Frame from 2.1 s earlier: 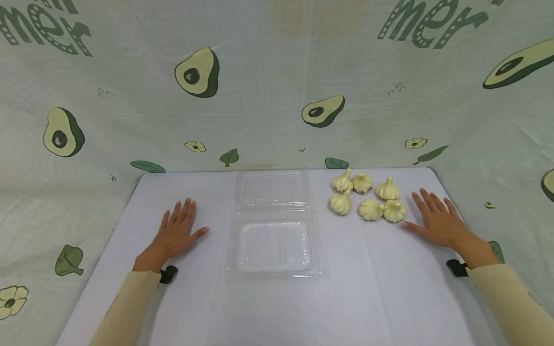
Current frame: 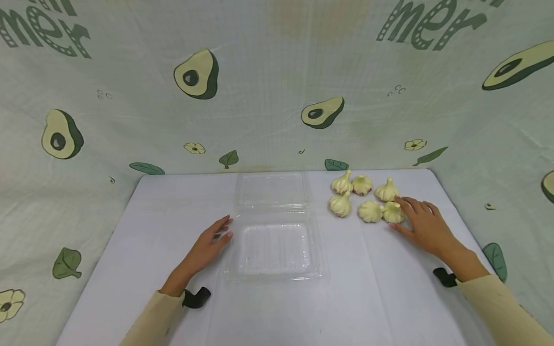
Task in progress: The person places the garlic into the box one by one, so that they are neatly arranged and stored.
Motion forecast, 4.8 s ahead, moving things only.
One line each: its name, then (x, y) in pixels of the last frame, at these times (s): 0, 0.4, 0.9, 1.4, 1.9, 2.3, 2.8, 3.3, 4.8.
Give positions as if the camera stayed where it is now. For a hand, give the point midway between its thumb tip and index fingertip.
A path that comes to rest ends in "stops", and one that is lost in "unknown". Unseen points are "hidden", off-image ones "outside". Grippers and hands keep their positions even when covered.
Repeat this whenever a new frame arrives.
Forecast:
white garlic bulb: (393, 212) (393, 212) (393, 213) (393, 213) (399, 211) (403, 204) (382, 202) (345, 206) (273, 224)
right hand: (400, 214) (400, 216) (400, 216) (401, 217) (408, 216) (406, 206) (388, 206) (351, 209) (272, 226)

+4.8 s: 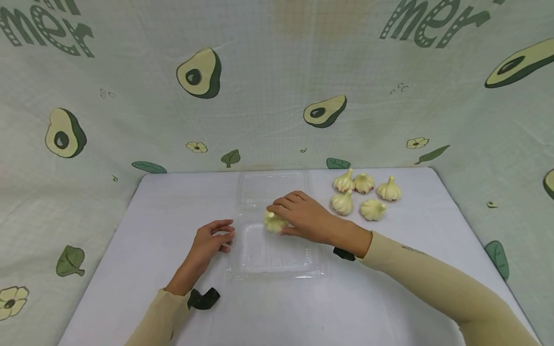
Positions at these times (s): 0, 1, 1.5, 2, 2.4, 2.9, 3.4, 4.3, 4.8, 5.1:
white garlic bulb: (275, 222) (255, 235) stops
right hand: (275, 224) (255, 238) (252, 239) (252, 240) (253, 238) (268, 225) (314, 224) (378, 213) (386, 213) (387, 214)

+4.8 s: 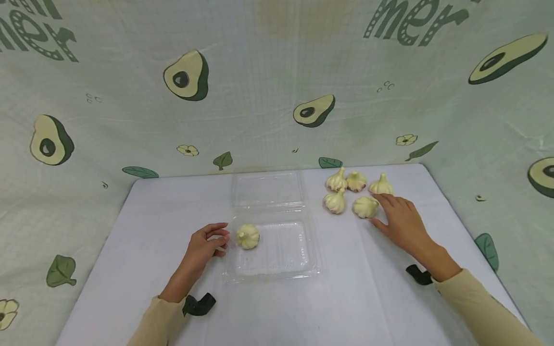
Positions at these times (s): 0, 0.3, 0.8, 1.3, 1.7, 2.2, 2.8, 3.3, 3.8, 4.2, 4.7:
white garlic bulb: (365, 208) (365, 208) (365, 208) (363, 206) (360, 206) (358, 207) (363, 204) (343, 210) (310, 219) (293, 224) (278, 226)
right hand: (378, 210) (379, 211) (375, 211) (372, 210) (368, 209) (367, 210) (372, 207) (350, 213) (313, 222) (294, 227) (278, 229)

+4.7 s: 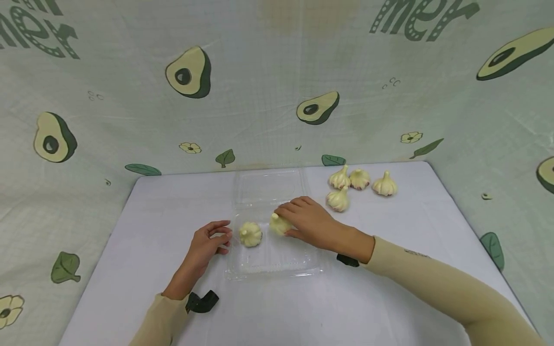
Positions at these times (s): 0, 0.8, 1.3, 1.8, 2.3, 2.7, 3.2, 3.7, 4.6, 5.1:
white garlic bulb: (280, 224) (272, 232) (273, 232) (274, 231) stops
right hand: (281, 227) (275, 236) (276, 234) (277, 232) (290, 224) (321, 213) (369, 200) (391, 194) (395, 187) (390, 184)

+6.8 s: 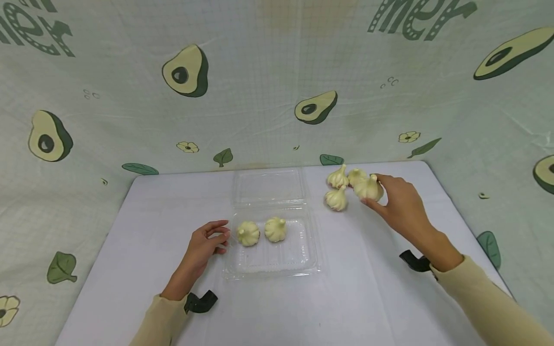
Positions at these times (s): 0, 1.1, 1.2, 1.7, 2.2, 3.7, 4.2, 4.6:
white garlic bulb: (369, 189) (306, 218) (303, 220) (296, 225) stops
right hand: (373, 191) (306, 223) (303, 224) (296, 229) (293, 231) (302, 226) (330, 215) (349, 205)

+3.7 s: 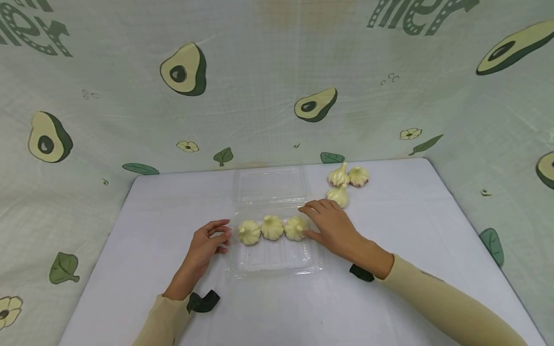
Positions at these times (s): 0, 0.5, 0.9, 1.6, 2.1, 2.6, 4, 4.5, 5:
white garlic bulb: (338, 196) (338, 196) (338, 196) (338, 196) (337, 196) (335, 197) (330, 199) (308, 211) (283, 224)
right hand: (303, 225) (331, 213) (350, 203) (350, 198) (344, 199) (343, 200) (340, 203) (315, 214) (289, 227)

